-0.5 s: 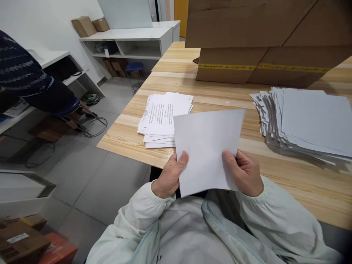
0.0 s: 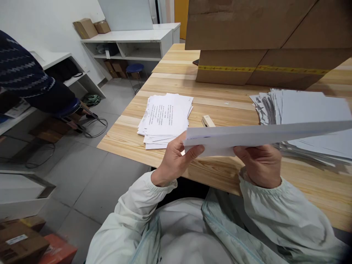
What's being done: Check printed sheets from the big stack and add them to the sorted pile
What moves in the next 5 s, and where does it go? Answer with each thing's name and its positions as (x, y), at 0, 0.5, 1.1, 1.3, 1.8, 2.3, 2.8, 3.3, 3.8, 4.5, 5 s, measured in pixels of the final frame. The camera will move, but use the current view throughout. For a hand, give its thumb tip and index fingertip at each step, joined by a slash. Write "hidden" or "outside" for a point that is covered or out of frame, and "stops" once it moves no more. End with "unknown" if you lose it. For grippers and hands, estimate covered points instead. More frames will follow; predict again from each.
blank-faced white sheets: (242, 138) (234, 145) (246, 189) (245, 177) (242, 170) (238, 174) (224, 170) (299, 113) (308, 119) stops
left hand: (205, 145)/(207, 140) (209, 140)/(210, 135) (229, 176)/(232, 169) (226, 168)/(229, 157) (222, 161)/(225, 148) (219, 159)/(225, 146) (199, 167)/(207, 154) (191, 164)/(194, 146) (173, 134)/(173, 126) (174, 136)/(172, 125) (166, 125)/(168, 129)
right hand: (236, 146)/(240, 142) (236, 146)/(236, 146) (256, 167)/(250, 156) (257, 158)/(253, 147) (291, 151)/(286, 137) (194, 114)/(192, 115) (233, 109)/(228, 99) (310, 127)/(299, 138) unknown

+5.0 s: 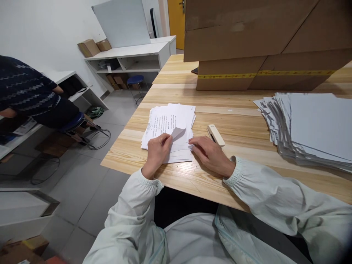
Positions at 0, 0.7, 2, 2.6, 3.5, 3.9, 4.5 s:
white sheets with dense printed text: (169, 126) (166, 122) (170, 123) (172, 128) (194, 153) (212, 179) (336, 153)
left hand: (170, 138)/(172, 142) (180, 133)/(173, 138) (181, 133)/(176, 137) (164, 135)/(165, 124) (140, 136)/(149, 129) (179, 164)/(193, 162) (174, 158)/(184, 152)
right hand: (193, 148)/(188, 146) (182, 134)/(178, 130) (180, 136)/(175, 134) (183, 137)/(188, 120) (209, 164)/(204, 161) (226, 192)/(222, 185) (277, 164)/(289, 184)

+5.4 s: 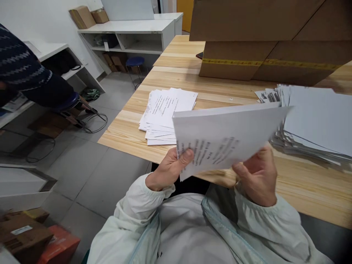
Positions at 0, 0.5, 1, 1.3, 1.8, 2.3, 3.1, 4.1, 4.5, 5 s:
white sheets with dense printed text: (220, 139) (249, 147) (242, 180) (248, 179) (241, 166) (233, 171) (217, 168) (329, 117) stops
left hand: (193, 149)/(208, 145) (211, 148)/(222, 140) unknown
right hand: (231, 162)/(239, 148) (232, 153)/(232, 150) (258, 160)/(255, 155) (260, 162)/(255, 155) (281, 153)/(278, 139) (202, 104)/(199, 108) (253, 162)/(246, 156) (325, 112)/(310, 101) (193, 114)/(189, 113) (181, 114)/(180, 110)

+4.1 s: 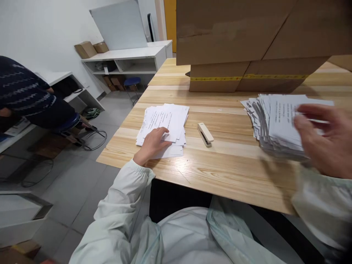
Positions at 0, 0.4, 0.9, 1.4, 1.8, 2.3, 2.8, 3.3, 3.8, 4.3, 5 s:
white sheets with sparse printed text: (165, 122) (164, 124) (163, 123) (162, 124) (182, 147) (223, 197) (204, 164) (196, 173) (194, 180) (195, 176) (197, 177)
white sheets with handwritten notes: hidden hidden hidden hidden hidden (187, 160) (162, 135) stops
left hand: (169, 142)/(168, 134) (163, 132)/(164, 133) (153, 127)/(151, 111) (146, 124)/(146, 116) (181, 179)/(196, 168) (149, 151)/(157, 144) (152, 128)/(137, 109) (197, 165)/(194, 163) (199, 163)/(191, 161) (186, 163)/(181, 154) (200, 175)/(201, 168)
right hand: (292, 120)/(280, 111) (185, 127)/(181, 127) (174, 128)/(173, 124) (178, 128)/(180, 112) (200, 137)/(190, 148) (227, 180)/(206, 174) (208, 160)/(206, 169) (199, 161)/(192, 158) (195, 164)/(189, 158) (199, 164)/(197, 144) (202, 167)/(199, 169)

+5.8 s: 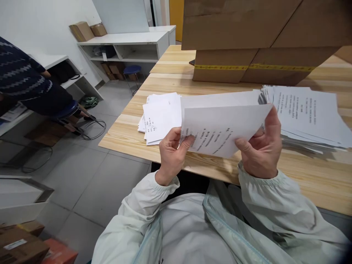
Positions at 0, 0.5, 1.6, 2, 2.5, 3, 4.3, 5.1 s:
white sheets with sparse printed text: (220, 128) (221, 132) (236, 160) (237, 163) (234, 168) (226, 168) (288, 107) (288, 107)
left hand: (196, 136)/(191, 132) (200, 140)/(195, 138) (221, 156)/(228, 150) (220, 155)/(227, 148) (219, 154)/(226, 146) (211, 165)/(222, 158) (173, 137)/(171, 126) (163, 127)/(165, 129)
right hand: (233, 139)/(262, 109) (226, 142)/(230, 134) (244, 143)/(242, 133) (264, 136)/(260, 124) (192, 111)/(189, 111) (227, 110)/(224, 102) (289, 120)/(289, 109) (186, 127)/(182, 120)

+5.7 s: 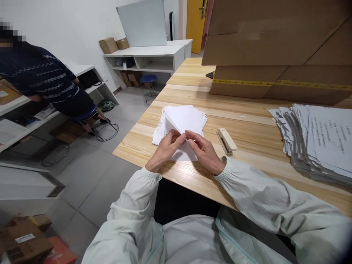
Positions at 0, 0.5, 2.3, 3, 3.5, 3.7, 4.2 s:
white sheets with handwritten notes: (177, 125) (175, 132) (279, 161) (281, 177) (282, 189) (290, 177) (275, 208)
left hand: (186, 135)/(182, 138) (177, 133)/(177, 133) (193, 152)/(199, 149) (249, 187)/(262, 175) (257, 193)/(271, 180) (263, 180)/(266, 172) (260, 204)/(257, 191)
right hand: (188, 140)/(184, 131) (190, 140)/(195, 124) (280, 175)/(274, 184) (259, 186)/(272, 166) (260, 184)/(262, 183) (281, 181)/(275, 180) (286, 188)/(278, 179)

